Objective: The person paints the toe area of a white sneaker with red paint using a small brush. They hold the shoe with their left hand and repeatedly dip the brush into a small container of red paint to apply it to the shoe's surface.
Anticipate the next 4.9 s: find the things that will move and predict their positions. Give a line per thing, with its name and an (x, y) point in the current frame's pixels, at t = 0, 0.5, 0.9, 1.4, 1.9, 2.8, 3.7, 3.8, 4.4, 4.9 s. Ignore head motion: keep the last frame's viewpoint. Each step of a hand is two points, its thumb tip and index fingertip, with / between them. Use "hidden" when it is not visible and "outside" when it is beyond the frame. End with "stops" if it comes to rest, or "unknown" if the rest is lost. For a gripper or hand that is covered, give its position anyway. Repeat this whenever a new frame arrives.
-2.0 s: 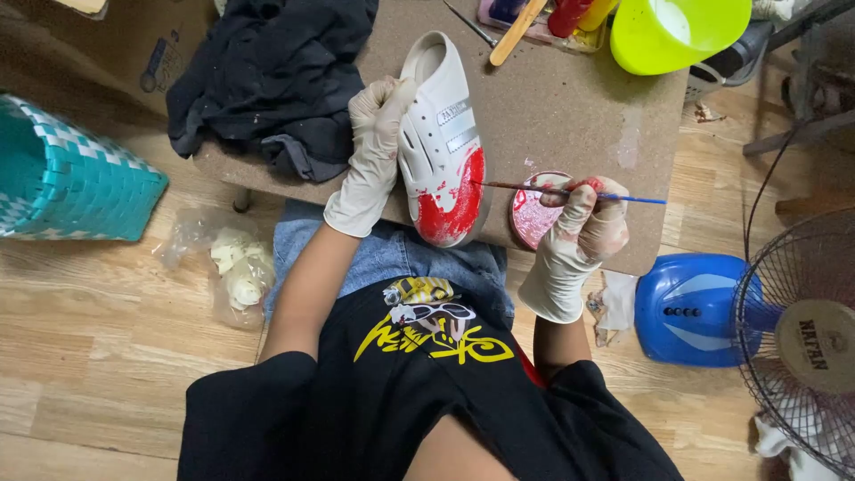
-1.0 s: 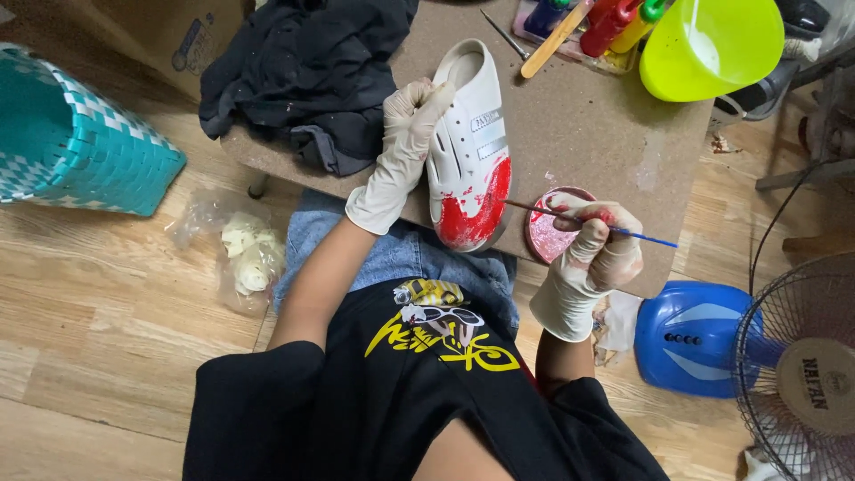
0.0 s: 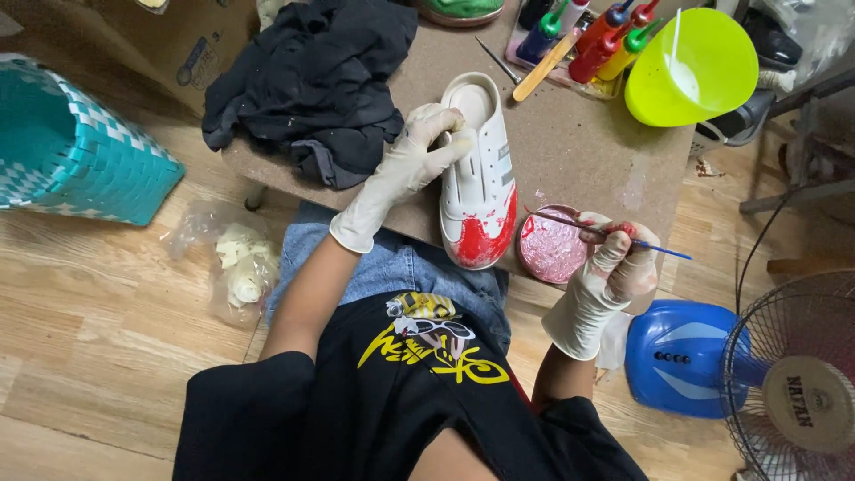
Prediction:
left hand: (470, 143)/(462, 138) (501, 149)/(482, 141) (493, 143)/(481, 127) (502, 142)/(479, 138) (484, 151)/(485, 137) (484, 162)/(479, 147) (483, 142)/(481, 125) (481, 141)/(479, 124) (480, 138)/(480, 124) (487, 131)/(482, 121)
right hand: (624, 230)/(609, 229) (630, 236)/(623, 235) (630, 237)/(626, 235) (623, 216)/(612, 220) (629, 223)/(614, 229) (635, 225)/(623, 230) (643, 228)/(630, 231) (642, 228)/(629, 232) (646, 221)/(633, 224) (632, 215)/(622, 215)

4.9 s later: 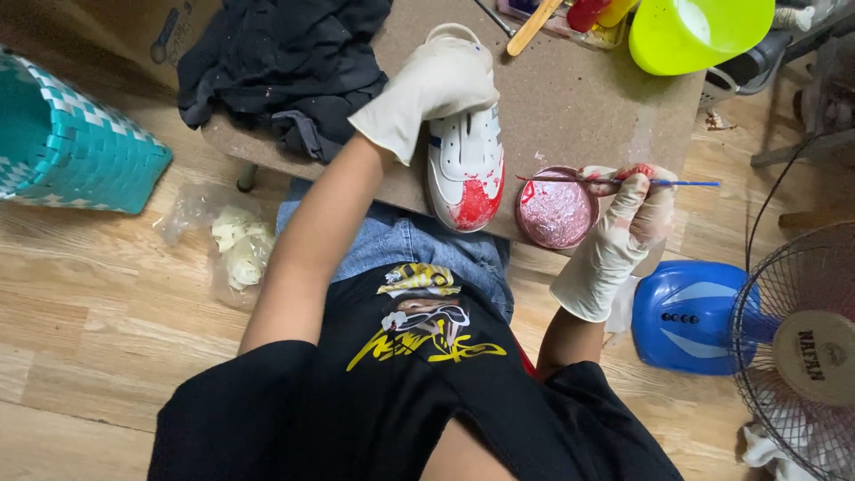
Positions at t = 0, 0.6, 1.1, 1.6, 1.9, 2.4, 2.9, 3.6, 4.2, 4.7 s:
white sneaker with red-painted toe: (465, 132) (485, 109) (486, 112) (494, 112) (497, 113) (498, 113) (499, 112) (499, 110) (499, 113) (490, 110)
thin paintbrush with blue handle: (617, 182) (653, 208) (624, 178) (616, 176) (612, 171) (607, 176) (612, 184) (609, 171) (609, 181) (604, 196)
left hand: (481, 94)/(475, 84) (474, 67)/(488, 64) (469, 65)/(479, 53) (483, 63)/(489, 47) (489, 61)/(490, 55) (490, 61)/(494, 47) (492, 61)/(494, 44) (494, 59)/(494, 51) (492, 60)/(495, 51) (467, 57)/(477, 56)
right hand: (638, 176)/(626, 176) (690, 211)/(672, 204) (652, 171)/(634, 180) (638, 166)/(623, 175) (640, 164)/(623, 173) (625, 172)/(617, 174) (632, 178)/(622, 177) (623, 169)/(620, 167) (620, 181)/(615, 179) (624, 193)/(611, 193)

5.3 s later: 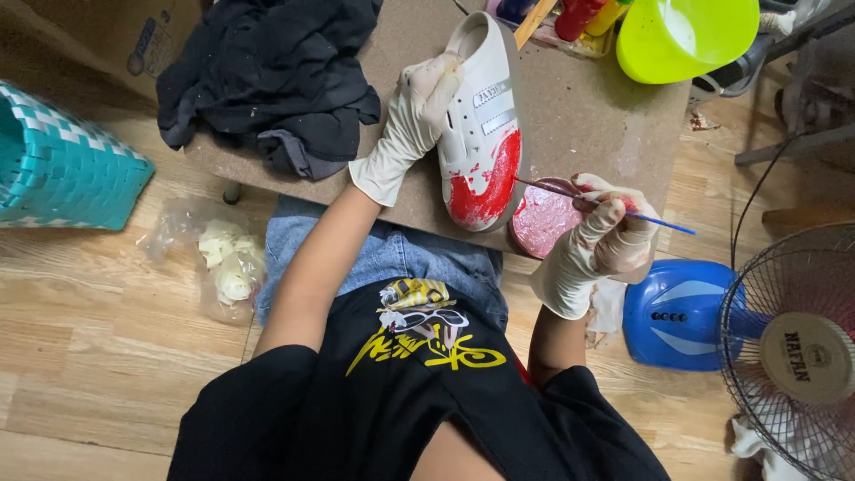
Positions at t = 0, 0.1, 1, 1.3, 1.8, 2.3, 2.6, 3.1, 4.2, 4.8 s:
thin paintbrush with blue handle: (603, 206) (604, 206) (600, 206) (598, 207) (593, 218) (594, 220) (601, 219) (590, 213) (644, 216) (612, 189)
right hand: (622, 203)/(609, 204) (624, 201)/(609, 204) (615, 201)/(607, 204) (613, 205)/(603, 204) (606, 221)/(594, 211) (609, 221)/(587, 213) (621, 214)/(604, 216) (604, 207)/(600, 209) (688, 215)/(651, 215) (628, 180)/(621, 186)

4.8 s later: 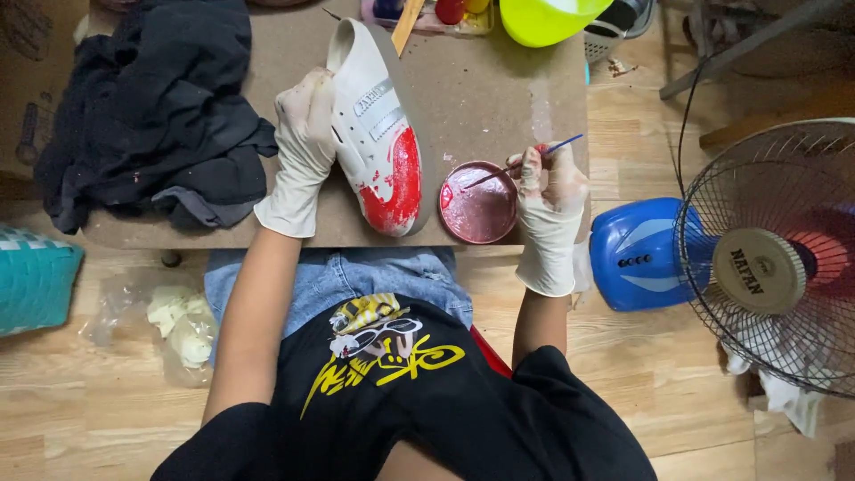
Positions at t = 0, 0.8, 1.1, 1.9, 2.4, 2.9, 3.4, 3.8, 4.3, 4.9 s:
thin paintbrush with blue handle: (521, 163) (510, 166) (511, 166) (500, 168) (495, 167) (502, 166) (502, 169) (498, 169) stops
left hand: (332, 87)/(329, 85) (328, 89)/(327, 107) (329, 89)/(327, 99) (322, 85)/(336, 88) (322, 86)/(336, 88) (320, 83)/(332, 95) (319, 79)/(325, 102) (319, 80)/(336, 90) (318, 87)/(334, 84) (321, 81)/(327, 102)
right hand: (532, 150)/(530, 158) (519, 151)/(518, 158) (523, 153)/(521, 159) (511, 159)/(503, 163) (508, 161)/(500, 164) (513, 162)/(502, 162) (516, 163)/(504, 162) (510, 162)/(502, 163) (508, 163)/(500, 162) (504, 165)/(493, 164)

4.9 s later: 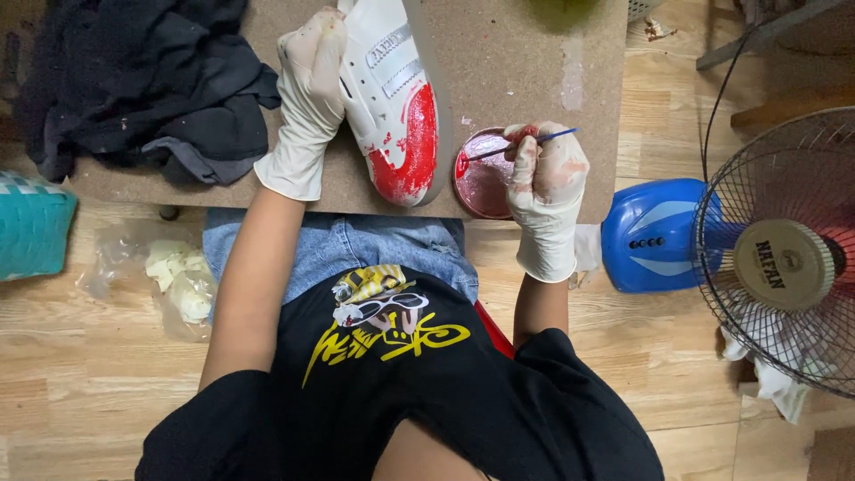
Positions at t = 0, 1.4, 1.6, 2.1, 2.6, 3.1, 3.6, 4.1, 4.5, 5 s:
thin paintbrush with blue handle: (520, 146) (518, 145) (518, 144) (519, 149) (549, 144) (571, 155) (561, 140) (539, 141) (541, 141) (544, 148)
left hand: (332, 26)/(337, 51) (333, 25)/(329, 58) (333, 31)/(339, 53) (336, 40)/(339, 14) (337, 31)/(346, 43) (345, 39)/(342, 33) (355, 38)/(352, 19) (353, 36)/(350, 22) (353, 41)/(354, 20) (348, 30)/(359, 43)
right hand: (531, 138)/(518, 136) (534, 138)/(520, 138) (535, 137)/(522, 137) (533, 140)/(519, 141) (568, 133)/(564, 135) (610, 134)/(585, 145) (595, 135)/(591, 134) (569, 133)/(567, 135) stops

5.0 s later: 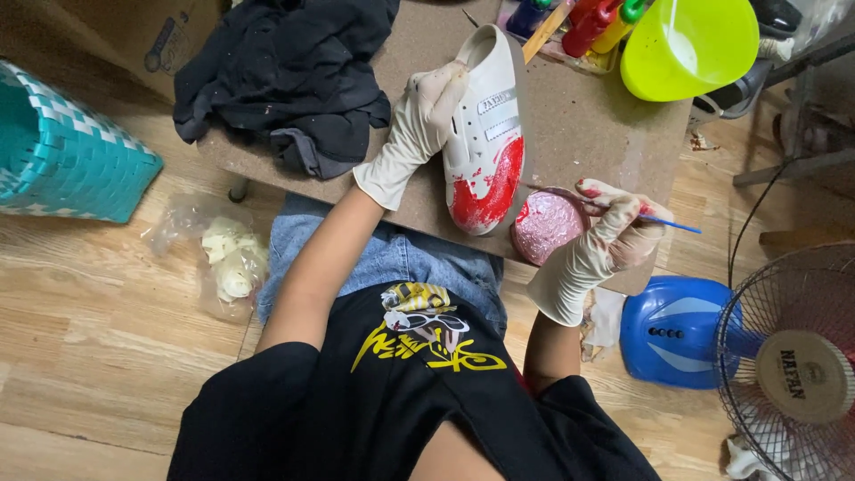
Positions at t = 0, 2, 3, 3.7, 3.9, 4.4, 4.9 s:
thin paintbrush with blue handle: (609, 207) (626, 217) (602, 202) (611, 207) (594, 210) (596, 208) (603, 198)
left hand: (461, 77)/(463, 90) (460, 82)/(465, 72) stops
right hand: (635, 203)/(633, 200) (663, 243)/(633, 229) (614, 205)/(608, 198) (623, 205)/(612, 200) (614, 204)/(603, 200) stops

